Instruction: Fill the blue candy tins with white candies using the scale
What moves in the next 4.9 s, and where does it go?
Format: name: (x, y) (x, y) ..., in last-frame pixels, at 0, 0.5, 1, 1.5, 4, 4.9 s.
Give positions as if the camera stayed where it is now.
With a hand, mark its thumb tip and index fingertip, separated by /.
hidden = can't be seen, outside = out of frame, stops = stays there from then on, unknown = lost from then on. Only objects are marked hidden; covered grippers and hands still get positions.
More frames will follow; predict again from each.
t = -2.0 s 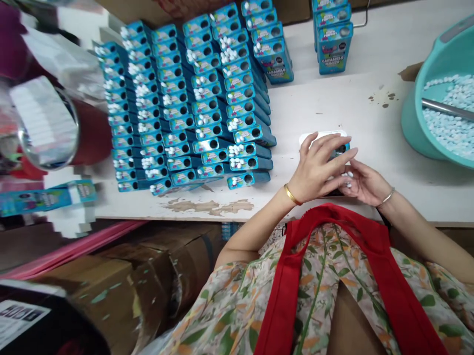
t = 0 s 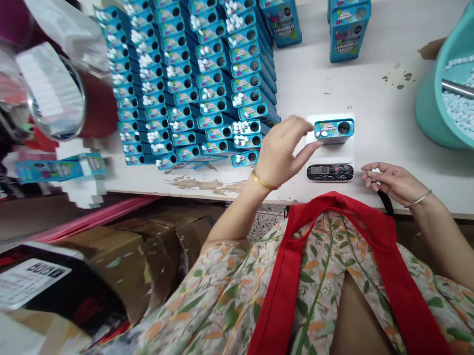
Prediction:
handful of white candies: (375, 175) (389, 119) (358, 119) (387, 116) hidden hidden
left hand: (322, 143)/(316, 134) (295, 178)/(293, 172) (295, 177)/(295, 172) (295, 177)/(295, 172) (300, 183)/(295, 171) (302, 184)/(300, 176)
right hand: (365, 175)/(362, 170) (361, 130)/(362, 125) (347, 130)/(344, 126) (360, 104)/(366, 113) unknown

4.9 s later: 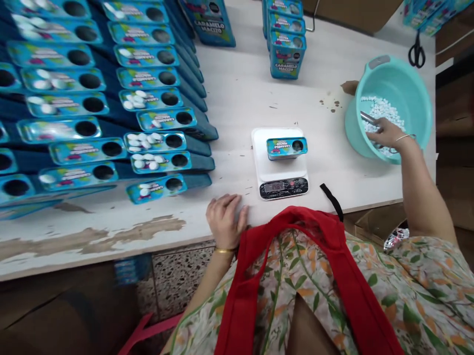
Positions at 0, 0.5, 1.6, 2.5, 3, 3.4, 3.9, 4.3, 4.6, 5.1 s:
blue candy tin: (287, 148) (287, 148) (287, 148) (287, 148) (287, 148) (287, 148) (287, 148) (290, 148) (302, 158) (290, 150)
handful of white candies: hidden (383, 127) (304, 143) (328, 141) (307, 140) (330, 156) (330, 169) (329, 169) (319, 175) (314, 172)
left hand: (245, 207)/(242, 198) (244, 206)/(241, 198) (246, 205)/(244, 197) (247, 205)/(245, 196) (272, 174)/(270, 156) (296, 167)/(283, 132) (293, 165)/(283, 131) (295, 166)/(289, 130) (301, 167)/(302, 147) (289, 167)/(296, 155)
right hand: (365, 135)/(374, 125) (379, 128)/(377, 124) (295, 143)/(297, 144) (316, 144)/(317, 137) (304, 137)/(305, 136) (326, 139)/(322, 143) (328, 157)/(324, 158) (327, 158)/(323, 159) (320, 154)/(313, 163) (312, 153)/(306, 160)

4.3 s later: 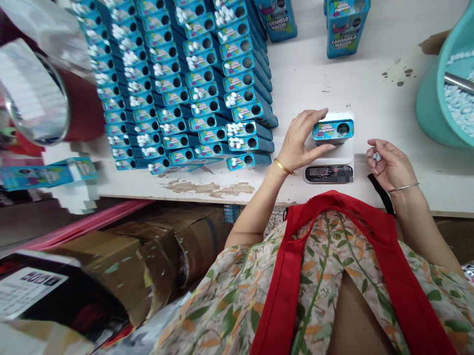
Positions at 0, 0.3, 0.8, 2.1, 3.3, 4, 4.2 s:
blue candy tin: (333, 131) (345, 141) (332, 131) (355, 43) stops
blue candy tin: (278, 18) (278, 18) (278, 18) (278, 18) (320, 127) (316, 129) (316, 129)
handful of white candies: (376, 156) (361, 162) (354, 157) (375, 154) hidden hidden hidden
left hand: (333, 149)/(332, 110) (340, 150)/(345, 129) (329, 150)/(337, 138) (344, 29)/outside (320, 133)/(323, 125) (285, 191)/(286, 183) (293, 177)/(290, 164)
right hand: (374, 141)/(370, 143) (364, 136)/(356, 147) (355, 135)/(347, 144) (375, 146)/(369, 142) (335, 142)/(337, 143) (346, 150)/(348, 148) (347, 143)/(348, 138)

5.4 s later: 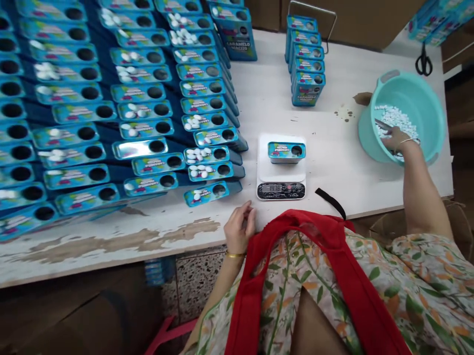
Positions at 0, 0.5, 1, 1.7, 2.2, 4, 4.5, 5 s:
handful of white candies: hidden (391, 140) (334, 148) (304, 135) hidden hidden hidden (349, 147)
left hand: (254, 211)/(253, 202) (257, 207)/(258, 200) (261, 206)/(263, 201) (260, 205)/(262, 201) (261, 205)/(263, 201) (293, 184)/(289, 186) (289, 172)/(286, 164) (260, 213)/(261, 211)
right hand: (373, 143)/(382, 135) (384, 132)/(391, 132) (319, 140)/(324, 138) (290, 142)/(283, 141) (301, 143)/(284, 146) unknown

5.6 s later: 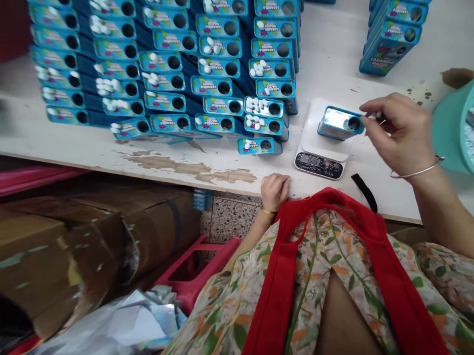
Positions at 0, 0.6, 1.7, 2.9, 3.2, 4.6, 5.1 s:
blue candy tin: (341, 123) (341, 123) (386, 70) stops
blue candy tin: outside outside outside (347, 127) stops
handful of white candies: (376, 116) (392, 129) (388, 156) (373, 165) (374, 164) hidden hidden
left hand: (288, 179)/(289, 179) (289, 179)/(290, 179) (387, 55)/(391, 31) (348, 130)/(350, 128) (301, 168)/(300, 161) (309, 175)/(302, 168) (298, 179)/(295, 175)
right hand: (360, 119)/(359, 117) (381, 110)/(380, 119) (393, 141)/(379, 148) (371, 159)/(366, 156) (366, 165)/(363, 160) (371, 122)/(364, 108) unknown

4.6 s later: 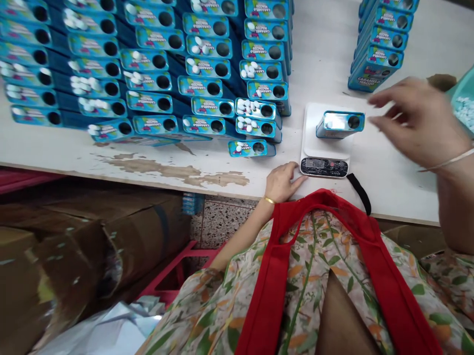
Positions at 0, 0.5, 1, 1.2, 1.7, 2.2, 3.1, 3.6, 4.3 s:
handful of white candies: hidden hidden hidden outside (364, 120) (369, 114) (352, 118) hidden hidden
left hand: (304, 176)/(297, 169) (293, 180)/(290, 176) (290, 179)/(289, 176) (290, 179)/(289, 176) (290, 178)/(289, 176) (290, 177)/(289, 177) (289, 177)/(289, 178) (292, 175)/(292, 171) (345, 148)/(346, 122)

